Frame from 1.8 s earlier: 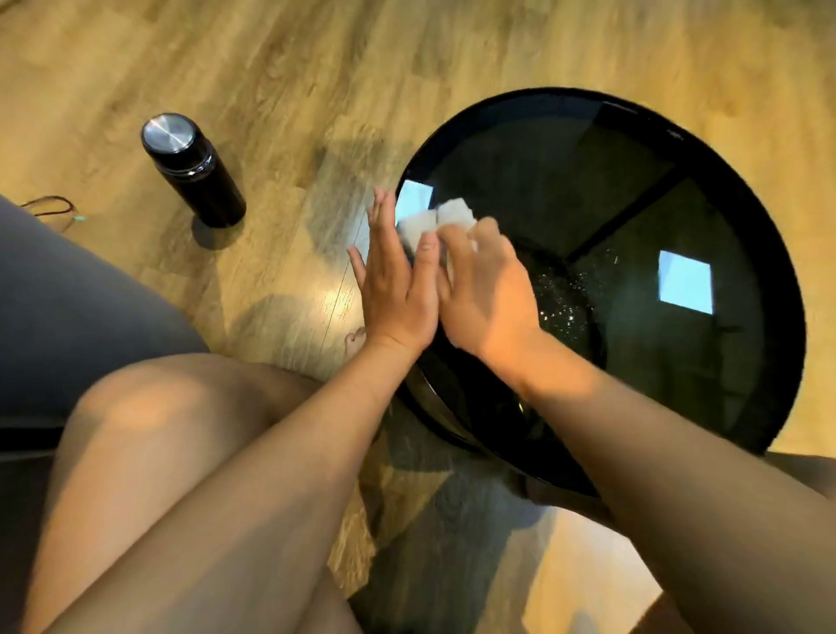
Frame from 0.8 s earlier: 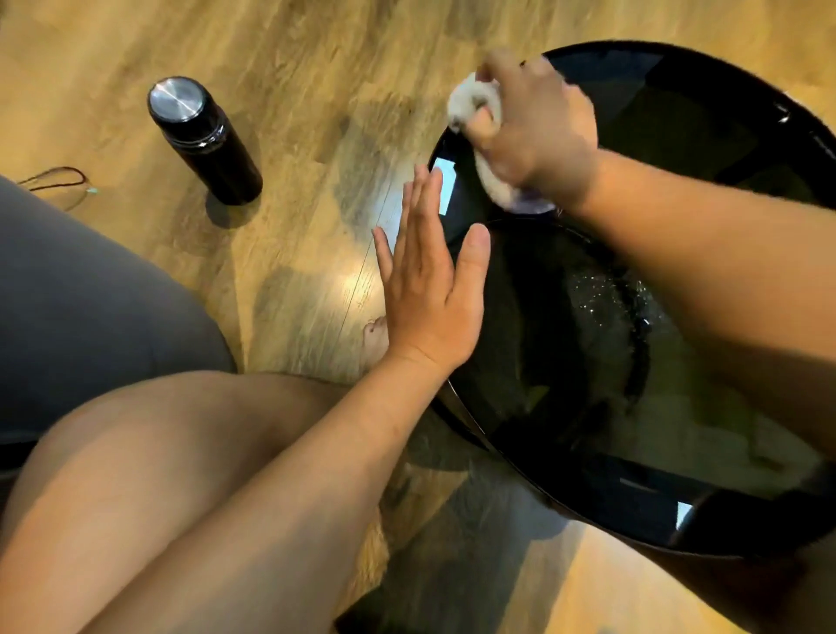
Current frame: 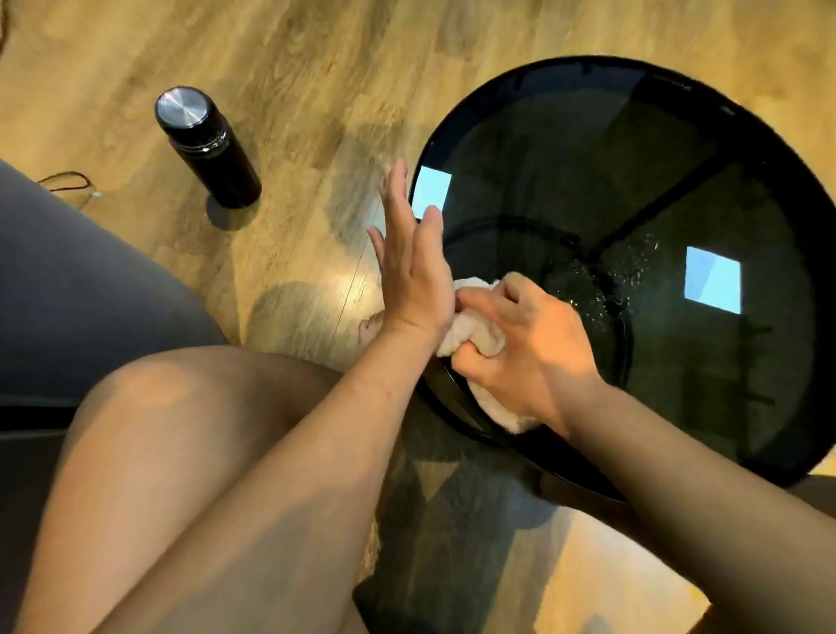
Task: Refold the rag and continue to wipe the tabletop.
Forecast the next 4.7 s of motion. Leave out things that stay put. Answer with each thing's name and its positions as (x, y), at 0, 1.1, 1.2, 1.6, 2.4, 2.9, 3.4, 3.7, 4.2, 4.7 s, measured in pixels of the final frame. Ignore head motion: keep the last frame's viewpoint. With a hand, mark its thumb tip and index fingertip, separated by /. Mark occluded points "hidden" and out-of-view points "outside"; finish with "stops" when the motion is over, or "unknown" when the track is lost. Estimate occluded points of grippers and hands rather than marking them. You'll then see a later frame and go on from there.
white cloth rag: (478, 337) (634, 373) (731, 332) (505, 329) (510, 328) (599, 262) (814, 274) (498, 331) (797, 311) outside
left hand: (425, 209)/(395, 163) (484, 219)/(466, 175) (493, 224)/(472, 179) (481, 219)/(458, 178) (473, 220)/(451, 185) (485, 220)/(463, 178) (490, 228)/(465, 184) (489, 229)/(468, 186) (496, 234)/(472, 189) (494, 238)/(468, 189)
right hand: (454, 347)/(450, 301) (645, 398)/(640, 349) (748, 344)/(761, 302) (496, 374)/(506, 329) (543, 363)/(545, 317) (597, 287)/(618, 266) (810, 270)/(831, 256) (480, 370)/(483, 323) (758, 319)/(758, 299) outside

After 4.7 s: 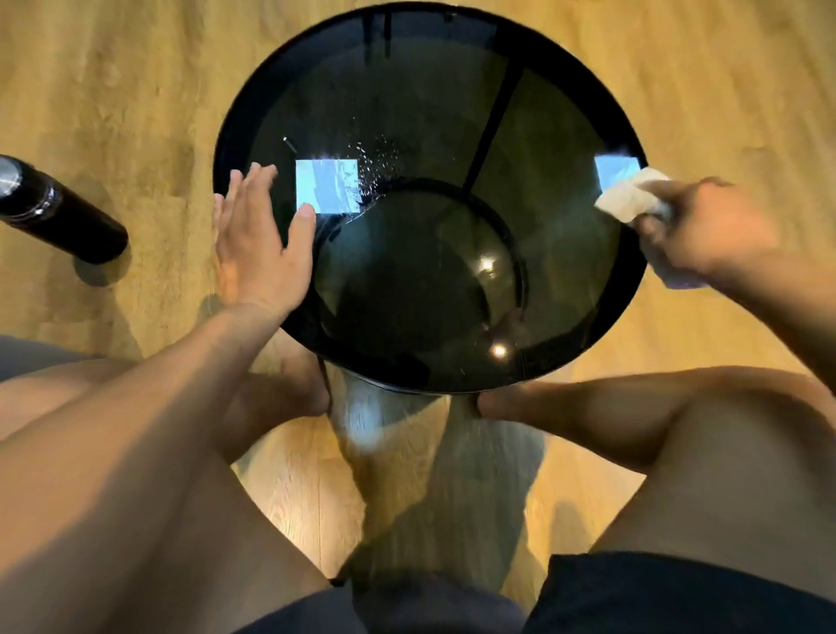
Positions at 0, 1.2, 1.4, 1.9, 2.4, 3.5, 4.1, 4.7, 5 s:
white cloth rag: (637, 204) (474, 327) (638, 238) (370, 313) (345, 186) (507, 186) (286, 184) (384, 79) (320, 180)
left hand: (297, 208)/(265, 170) (341, 230)/(313, 174) (336, 224)/(306, 166) (324, 214)/(293, 160) (307, 202)/(282, 158) (295, 203)/(258, 160) (311, 225)/(250, 155) (306, 209)/(243, 144) (296, 203)/(236, 149)
right hand: (646, 211)/(646, 191) (492, 349)/(476, 307) (645, 243)/(645, 226) (399, 331)/(399, 294) (349, 215)/(354, 199) (527, 190)/(523, 168) (313, 202)/(306, 191) (363, 83)/(377, 82) (341, 199)/(319, 166)

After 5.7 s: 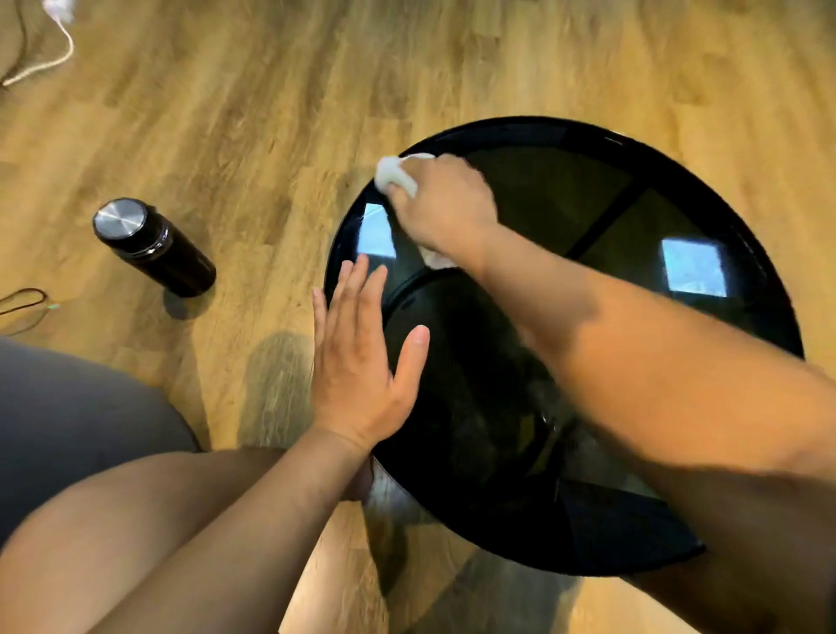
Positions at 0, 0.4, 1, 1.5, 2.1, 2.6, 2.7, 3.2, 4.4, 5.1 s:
white cloth rag: (397, 179) (578, 335) (555, 151) (415, 293) (799, 316) (571, 540) (677, 438) (670, 478) (701, 327) (683, 245)
left hand: (414, 322)/(379, 267) (419, 328)/(386, 278) (428, 336)/(397, 279) (402, 333)/(375, 308) (484, 398)/(449, 338) (474, 395)/(448, 336) (475, 394)/(449, 337) (482, 395)/(453, 339) (404, 320)/(379, 276) (409, 321)/(372, 263)
right hand: (394, 194)/(405, 186) (598, 344)/(585, 311) (553, 123)/(560, 134) (365, 309)/(358, 311) (766, 304)/(753, 285) (534, 518)/(515, 456) (646, 427)/(628, 384) (580, 487)/(590, 440) (707, 319)/(722, 298) (677, 242)/(685, 219)

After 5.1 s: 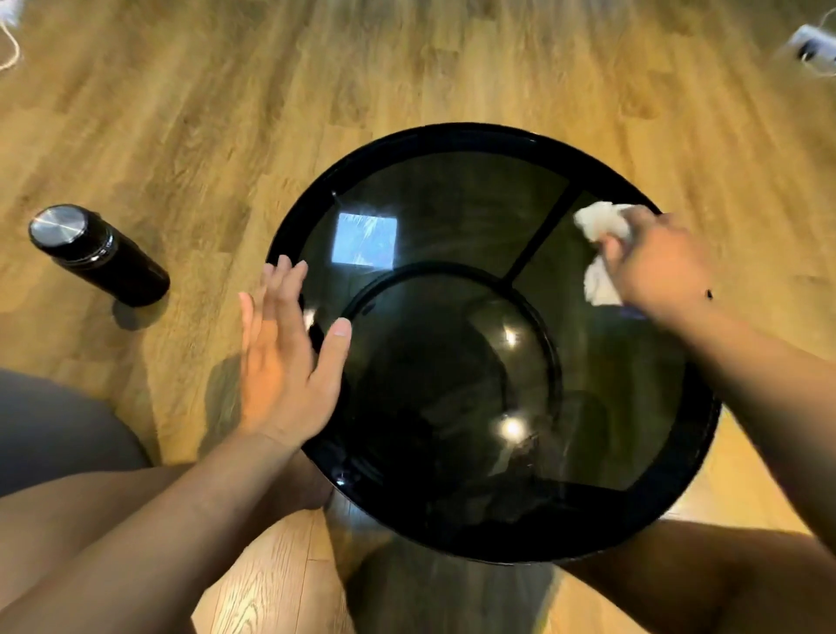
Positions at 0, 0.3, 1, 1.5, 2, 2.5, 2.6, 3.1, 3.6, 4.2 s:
white cloth rag: (602, 242) (458, 195) (455, 243) (639, 231) (476, 182) (345, 193) (289, 196) (564, 154) (537, 166) (526, 455)
right hand: (604, 241)/(614, 220) (430, 217)/(437, 214) (459, 237)/(487, 223) (635, 216)/(655, 214) (269, 194)/(284, 209) (335, 209)/(361, 175) (282, 233)/(301, 192) (555, 182)/(569, 181) (537, 181)/(556, 177) (522, 500)/(523, 466)

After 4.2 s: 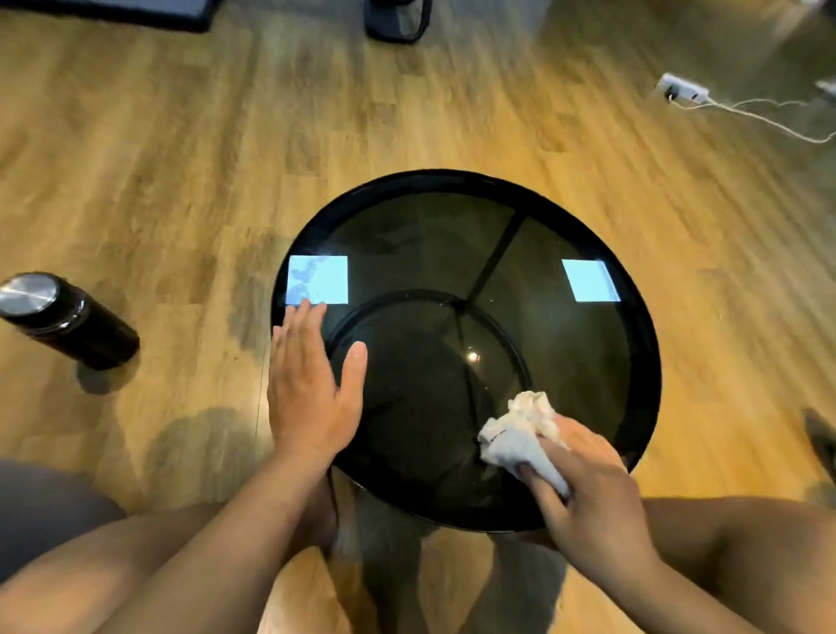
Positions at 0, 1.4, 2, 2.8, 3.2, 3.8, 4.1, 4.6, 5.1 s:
white cloth rag: (520, 438) (605, 312) (439, 382) (416, 174) (463, 346) (422, 469) (639, 326) (396, 478) (574, 239)
right hand: (522, 477)/(518, 449) (613, 338)/(602, 327) (451, 400)/(451, 363) (418, 194)/(424, 176) (480, 375)/(464, 329) (435, 505)/(424, 444) (624, 350)/(654, 329) (414, 537)/(409, 470) (558, 273)/(579, 257)

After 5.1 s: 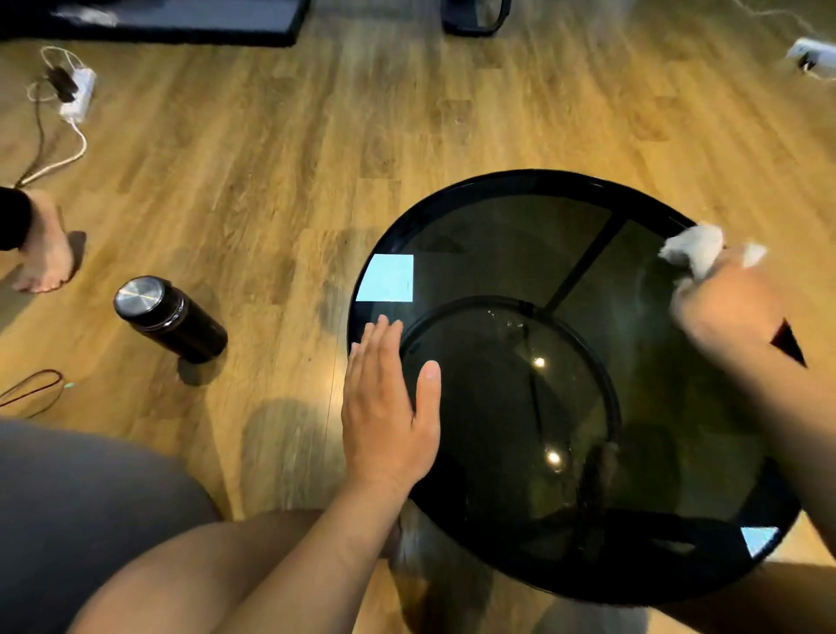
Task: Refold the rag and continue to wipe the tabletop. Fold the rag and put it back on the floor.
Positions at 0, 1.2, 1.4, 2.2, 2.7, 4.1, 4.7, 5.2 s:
white cloth rag: (699, 250) outside outside outside outside outside outside (757, 535)
left hand: (426, 361)/(398, 320) outside outside outside unknown
right hand: (672, 289)/(700, 271) outside outside outside outside outside outside (791, 546)/(784, 539)

